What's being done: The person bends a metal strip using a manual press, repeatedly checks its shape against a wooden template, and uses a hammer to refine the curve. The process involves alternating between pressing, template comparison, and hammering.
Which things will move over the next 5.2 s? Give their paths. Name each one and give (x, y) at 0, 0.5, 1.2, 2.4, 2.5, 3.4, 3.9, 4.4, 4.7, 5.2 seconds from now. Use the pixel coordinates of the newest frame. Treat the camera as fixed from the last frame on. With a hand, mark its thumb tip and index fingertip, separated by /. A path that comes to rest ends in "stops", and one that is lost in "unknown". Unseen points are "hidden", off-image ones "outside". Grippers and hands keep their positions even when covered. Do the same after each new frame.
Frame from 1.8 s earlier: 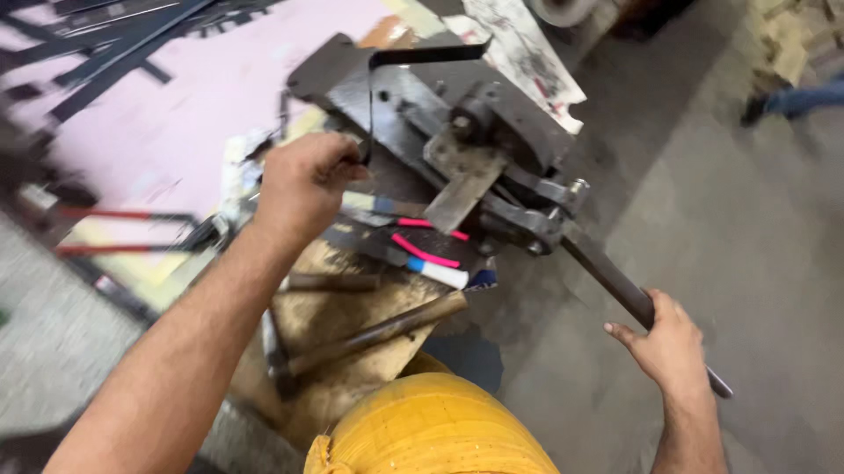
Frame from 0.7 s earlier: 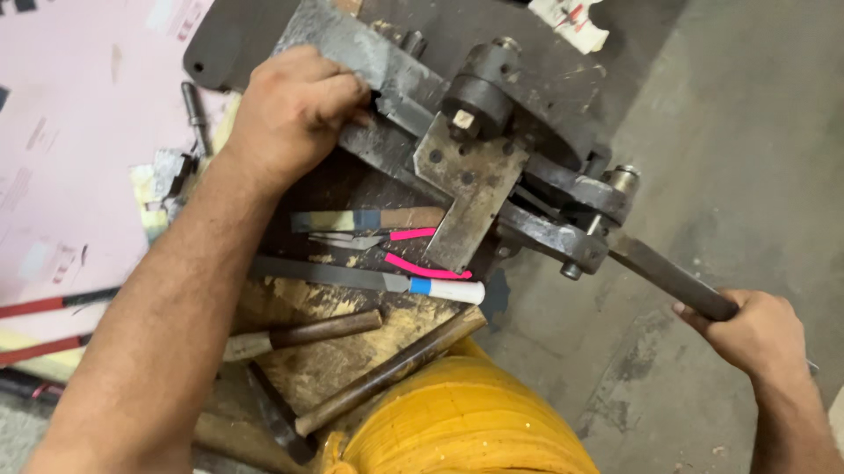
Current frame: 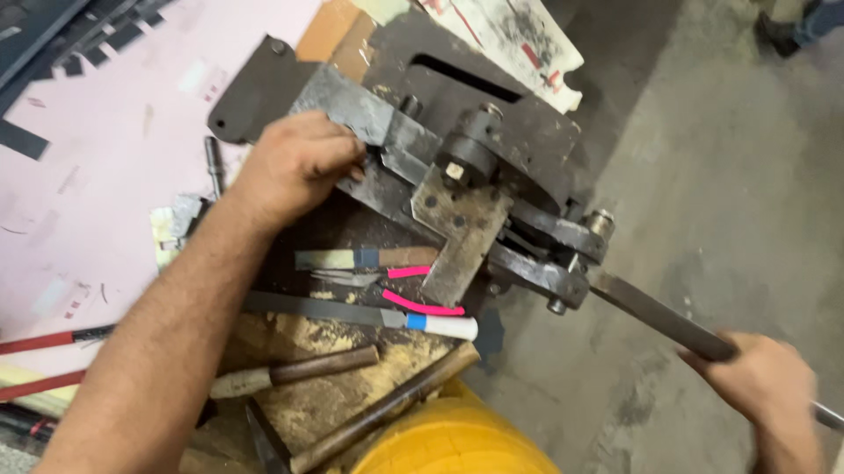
bent dark metal strip with serrated end: (415, 63) (427, 90) (310, 37) (269, 56) (272, 56) outside outside outside outside outside
long steel press lever: (699, 340) (702, 343) (707, 329) (665, 321) (666, 323) hidden hidden hidden hidden hidden
left hand: (347, 162)/(348, 161) (336, 174)/(348, 170) (368, 138)/(379, 146) (353, 151)/(366, 149) (351, 132)/(358, 127) outside outside outside outside outside
right hand: (669, 343)/(694, 339) (664, 339)/(692, 340) (710, 355)/(751, 369) (652, 334)/(674, 344) (646, 332)/(667, 338) outside outside outside outside outside

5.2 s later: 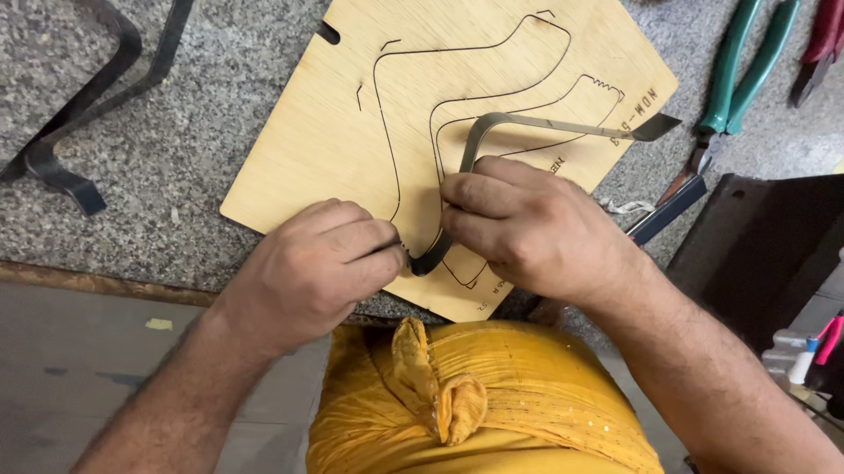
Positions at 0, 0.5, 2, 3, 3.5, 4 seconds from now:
bent dark metal strip with serrated end: (485, 122) (486, 143) outside (768, 295) (778, 305) (779, 312)
left hand: (388, 271)/(395, 260) (399, 285)/(382, 287) (768, 448)/(843, 424) (803, 276)/(824, 287) (813, 280)/(832, 287) (819, 285)/(834, 289)
right hand: (461, 227)/(447, 215) (473, 238)/(451, 227) (790, 429)/(787, 394) outside outside outside

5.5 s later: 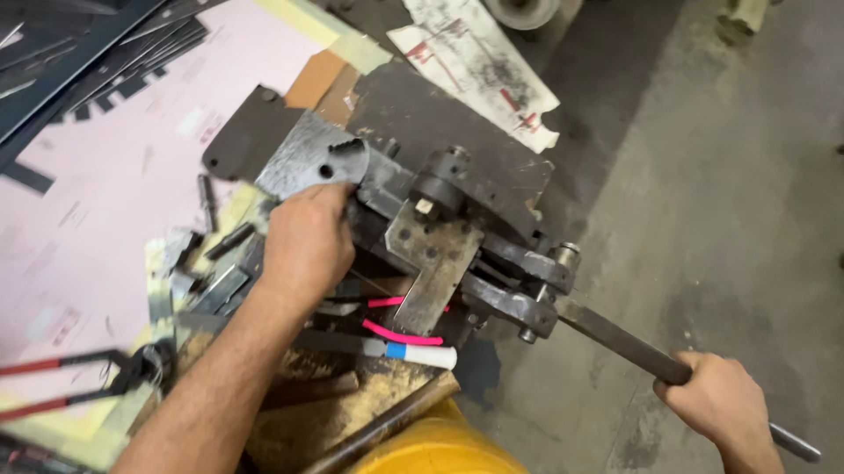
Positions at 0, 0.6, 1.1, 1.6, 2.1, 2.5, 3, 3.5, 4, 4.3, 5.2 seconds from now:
bent dark metal strip with serrated end: (353, 270) (338, 275) (267, 387) outside outside outside outside outside outside outside outside
long steel press lever: (670, 370) (652, 355) (627, 369) outside stops
left hand: (333, 204)/(348, 179) (325, 222)/(355, 179) (275, 318)/(305, 255) outside outside outside outside outside outside outside outside
right hand: (657, 377)/(659, 368) (651, 375)/(656, 366) (611, 393)/(633, 363) outside outside outside outside outside outside outside outside

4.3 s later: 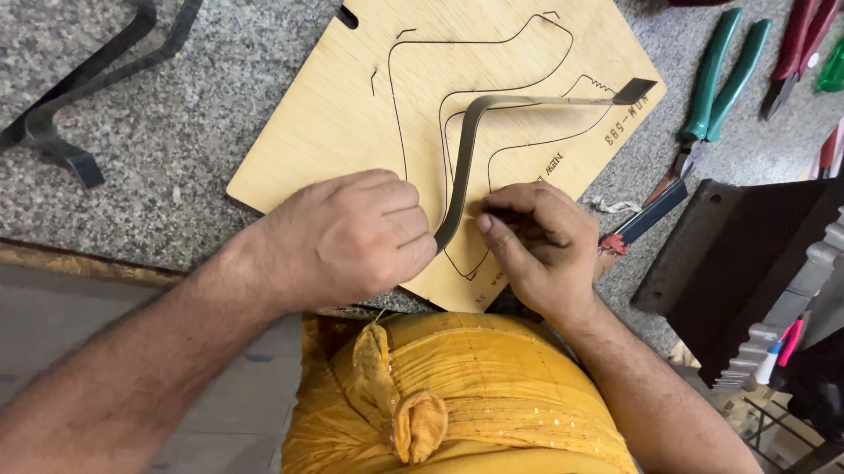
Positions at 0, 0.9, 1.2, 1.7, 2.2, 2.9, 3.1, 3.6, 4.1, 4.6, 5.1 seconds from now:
bent dark metal strip with serrated end: (476, 105) (465, 108) (468, 107) (606, 158) outside outside outside (826, 293) (840, 303) (836, 309) (838, 314)
left hand: (410, 248)/(399, 251) (420, 252)/(406, 254) (421, 249)/(410, 251) (523, 302)/(540, 294) (767, 404)/(774, 377) (842, 305)/outside (818, 300)/(822, 298) (785, 283)/(799, 288) (786, 282)/(804, 291) (791, 288)/(809, 292) (796, 287)/(816, 297)
right hand: (484, 218)/(492, 204) (476, 226)/(476, 209) (473, 230)/(470, 210) (578, 256)/(564, 251) (799, 369)/(791, 361) (696, 461)/outside outside outside outside outside outside

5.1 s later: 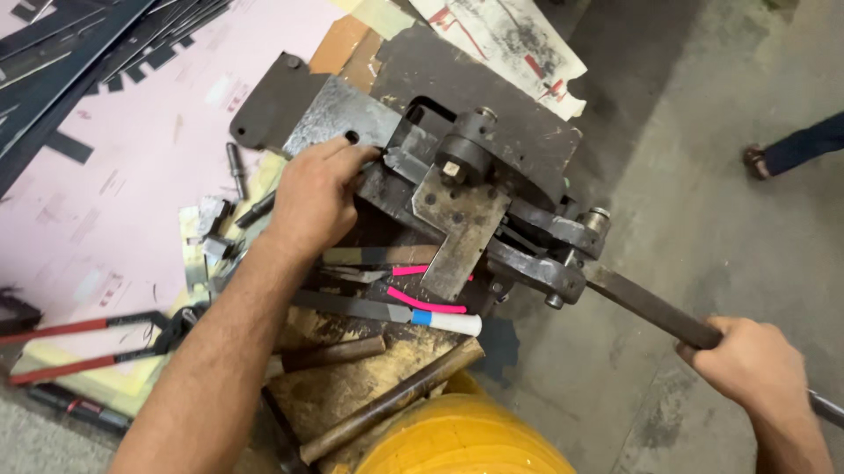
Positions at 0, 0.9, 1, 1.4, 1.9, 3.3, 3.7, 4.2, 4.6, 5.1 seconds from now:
bent dark metal strip with serrated end: (418, 101) (411, 55) (409, 57) (366, 78) outside outside outside outside outside outside
long steel press lever: (702, 336) (694, 331) (687, 331) (646, 319) outside hidden hidden hidden hidden hidden
left hand: (347, 177)/(369, 150) (359, 157)/(368, 147) (360, 145)/(366, 133) (318, 229)/(297, 201) outside outside outside outside outside outside
right hand: (684, 347)/(701, 336) (684, 350)/(703, 347) (671, 346)/(690, 347) (616, 331)/(644, 308) outside outside outside outside outside outside

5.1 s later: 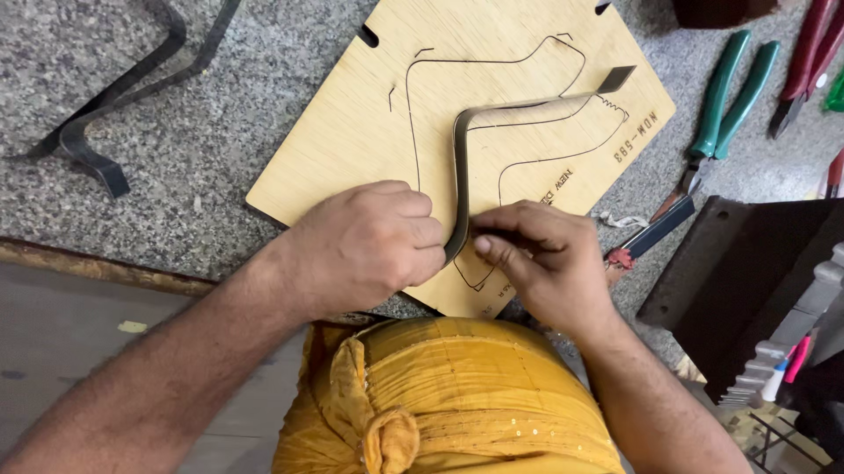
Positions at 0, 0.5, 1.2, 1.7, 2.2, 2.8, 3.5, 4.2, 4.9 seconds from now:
bent dark metal strip with serrated end: (463, 118) (467, 116) (465, 121) (453, 118) (462, 113) (461, 114) (466, 124) (458, 129) (720, 333)
left hand: (427, 261)/(411, 266) (427, 261)/(416, 262) (438, 257)/(438, 255) (431, 259)/(423, 256) (434, 259)/(418, 257) (436, 258)/(420, 260) (442, 263)/(434, 263) (437, 261)/(435, 259) (723, 392)/(726, 365)
right hand: (477, 243)/(476, 221) (490, 244)/(485, 221) (462, 209)/(478, 195) (456, 202)/(472, 203) (494, 212)/(486, 211) (484, 233)/(480, 220) (462, 207)/(479, 203) (462, 205)/(485, 206) (661, 380)/(671, 377)

